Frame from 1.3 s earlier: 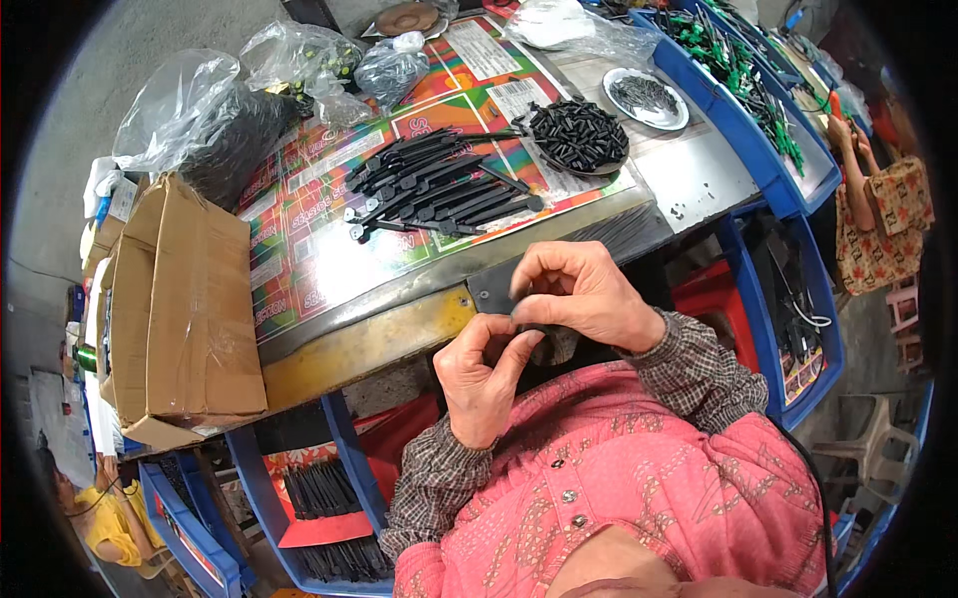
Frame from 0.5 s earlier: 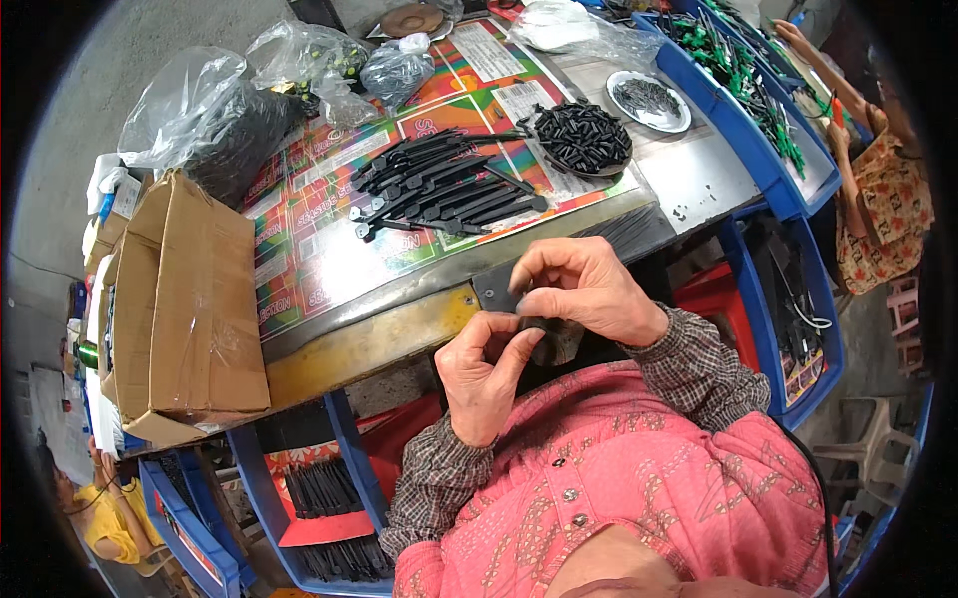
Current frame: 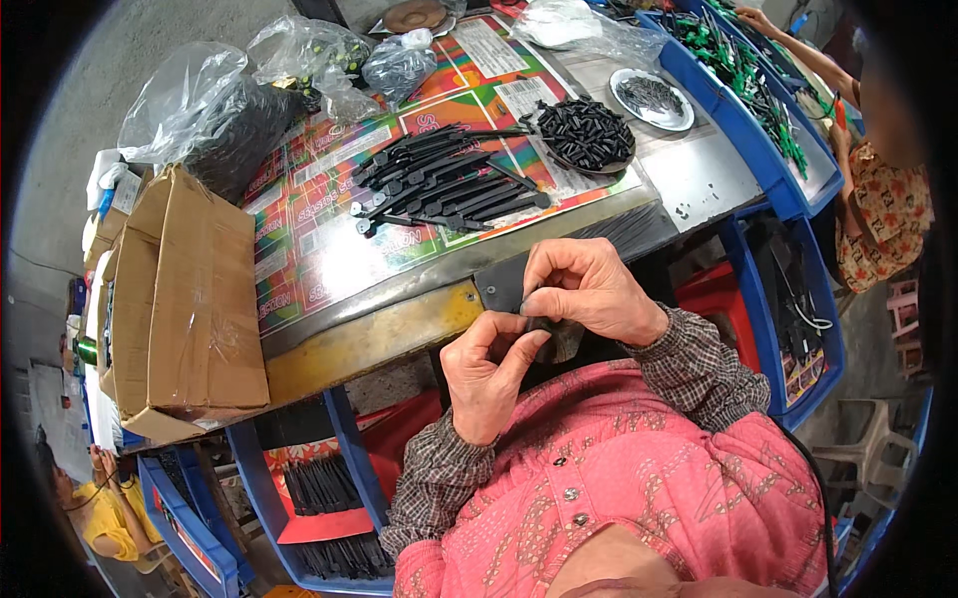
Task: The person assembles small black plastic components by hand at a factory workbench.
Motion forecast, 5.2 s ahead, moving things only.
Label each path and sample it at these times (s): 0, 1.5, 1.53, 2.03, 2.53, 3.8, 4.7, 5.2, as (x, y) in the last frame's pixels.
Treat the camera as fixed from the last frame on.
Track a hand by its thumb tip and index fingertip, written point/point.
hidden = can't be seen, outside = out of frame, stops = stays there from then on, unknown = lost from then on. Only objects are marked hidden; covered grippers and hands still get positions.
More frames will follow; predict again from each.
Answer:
black plastic compass leg: (531, 323) (417, 371) (397, 373) (290, 475) (289, 475) hidden hidden hidden
red folded cardboard divider: (325, 526) (325, 526) (325, 526) (325, 526) (325, 526) (344, 526) stops
left hand: (539, 334)/(523, 335) (417, 388)/(403, 385) (396, 394)/(383, 392) (293, 478)/(287, 479) (291, 481)/(289, 481) (352, 509)/(345, 513) (339, 508)/(332, 509) (332, 545)/(338, 527)
right hand: (527, 305)/(533, 298) (535, 289)/(536, 286) (537, 284)/(539, 283) (542, 274)/(546, 275) (536, 286)/(538, 286) (588, 236)/(582, 233) stops

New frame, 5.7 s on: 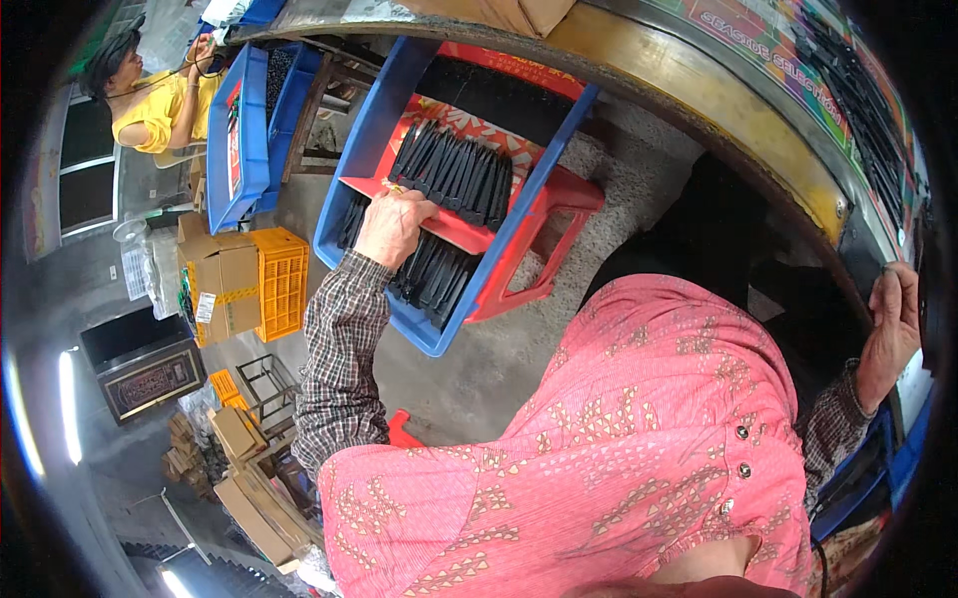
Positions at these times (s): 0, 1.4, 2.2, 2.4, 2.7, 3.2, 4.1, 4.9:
right hand: (888, 276)/(884, 264) (486, 166)/(479, 144) (495, 172)/(495, 152) (507, 174)/(510, 159) (513, 163)/(527, 153) (495, 149)/(507, 141) (450, 133)/(456, 124) (434, 148)/(431, 135)

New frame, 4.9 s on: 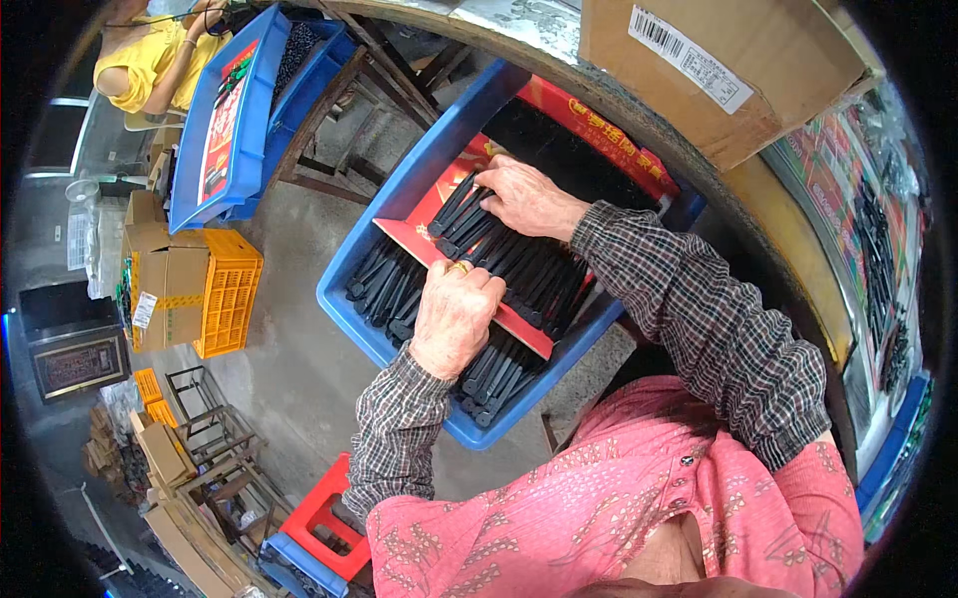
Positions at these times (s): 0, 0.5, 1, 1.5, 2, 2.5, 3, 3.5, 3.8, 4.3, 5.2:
red folded cardboard divider: (467, 287) (468, 285) (466, 285) (466, 280) (466, 280) (466, 277) (462, 277) (458, 275) stops
left hand: (488, 301)/(490, 302) (488, 301)/(489, 302) (486, 299)/(488, 300) (479, 295)/(483, 297) (471, 294)/(479, 290) (458, 289)/(471, 277) (460, 286)/(468, 275) (455, 287)/(463, 271) (457, 283)/(463, 271) (453, 286)/(462, 272) (461, 289)/(465, 273)
right hand: (487, 203)/(484, 186) (478, 203)/(471, 183) (492, 208)/(486, 184) (570, 229)/(563, 204) (654, 254)/(650, 228) (681, 259)/(674, 233) (674, 261)/(669, 237) (667, 256)/(660, 232) stops

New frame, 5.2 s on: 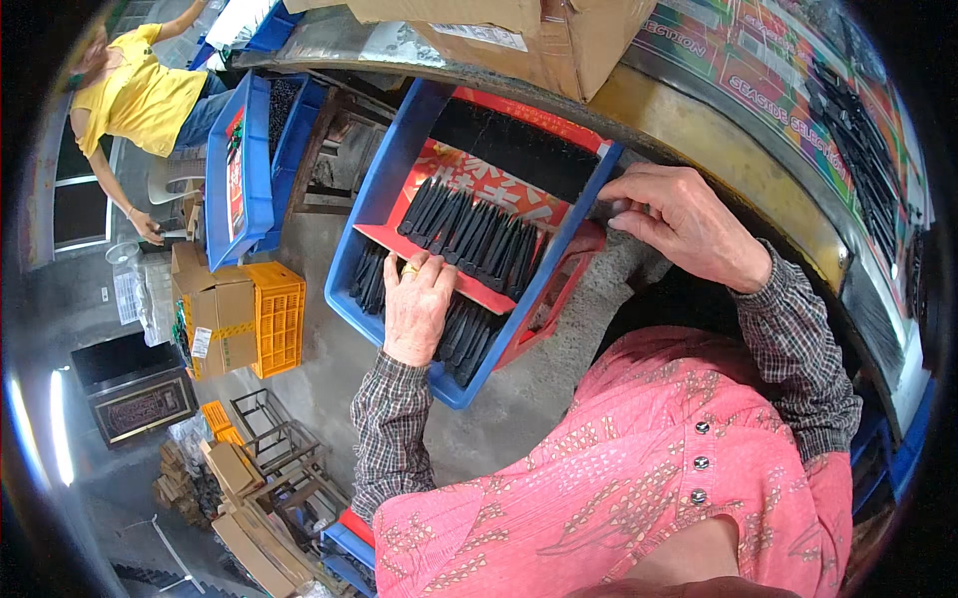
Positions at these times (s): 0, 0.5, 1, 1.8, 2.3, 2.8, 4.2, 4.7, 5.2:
red folded cardboard divider: (442, 268) (437, 271) (433, 271) (413, 268) (413, 267) (413, 268) (417, 278) (446, 278) (446, 278)
left hand: (447, 285)/(449, 270) (446, 290)/(448, 275) (446, 284)/(450, 266) (445, 288)/(449, 271) (446, 289)/(451, 275) (447, 284)/(449, 271) (437, 284)/(437, 264) (467, 271)/(478, 246) (692, 234)/(727, 209)
right hand: (622, 221)/(606, 194) (622, 226)/(612, 205) (582, 249)/(571, 224) (494, 315)/(498, 304) (498, 316)/(497, 302) (492, 322)/(497, 303) (503, 292)/(496, 261) (582, 283)/(573, 246) (793, 304)/(804, 258)

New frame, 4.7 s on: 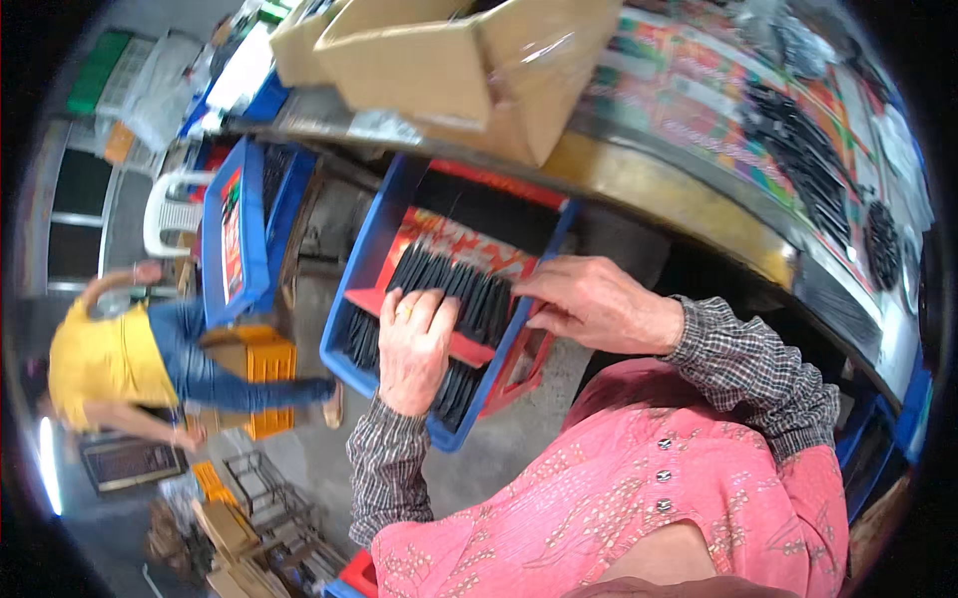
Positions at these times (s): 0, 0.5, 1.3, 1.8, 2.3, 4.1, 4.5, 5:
black plastic compass leg: hidden hidden hidden (776, 174) (779, 146) (846, 238) (847, 260) (849, 278)
left hand: (443, 324)/(451, 302) (624, 267)/(651, 240) (772, 155)/(783, 152) (765, 165)/(772, 161) (758, 165)/(767, 162) (848, 251)/(843, 233) (854, 274)/(848, 257) (849, 279)/(852, 266)
right hand: (539, 324)/(528, 293) (722, 306)/(725, 265) (841, 284)/(848, 259) (875, 297)/(878, 281) (915, 295)/(915, 289) (894, 281)/(896, 279) (852, 294)/(860, 287) (864, 310)/(864, 300)

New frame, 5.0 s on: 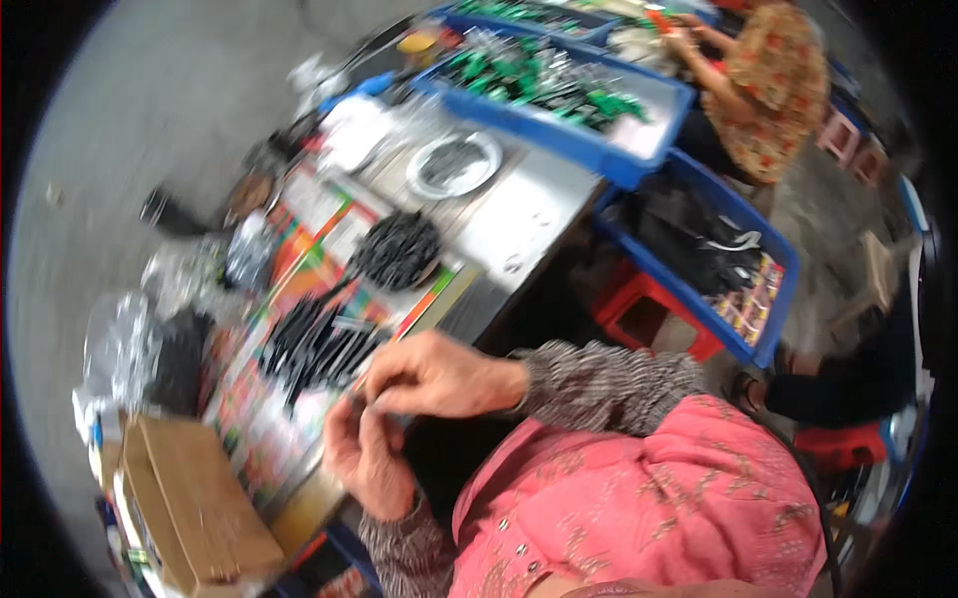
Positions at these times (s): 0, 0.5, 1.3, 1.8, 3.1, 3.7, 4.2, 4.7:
black plastic compass leg: (364, 407) (389, 415) (386, 420) (384, 421) (370, 416) (368, 419) (395, 427) (400, 428)
small metal needle: hidden (374, 399) (373, 411) (377, 410) (367, 400) (363, 404) (393, 410) (400, 414)
small black plastic cap: hidden hidden hidden hidden hidden (391, 320) (380, 402) (383, 408)
left hand: (362, 411)/(356, 397) (384, 427)/(386, 412) (389, 430)/(386, 419) (386, 427)/(381, 420) (371, 423)/(367, 414) (370, 429)/(367, 416) (397, 439)/(392, 427) (404, 441)/(398, 429)
right hand: (381, 408)/(378, 399) (376, 382)/(373, 382) (372, 400)/(371, 401) (370, 405)/(373, 402) (401, 289)/(396, 287) (397, 325)/(389, 312) (393, 400)/(378, 399) (396, 409)/(375, 404)

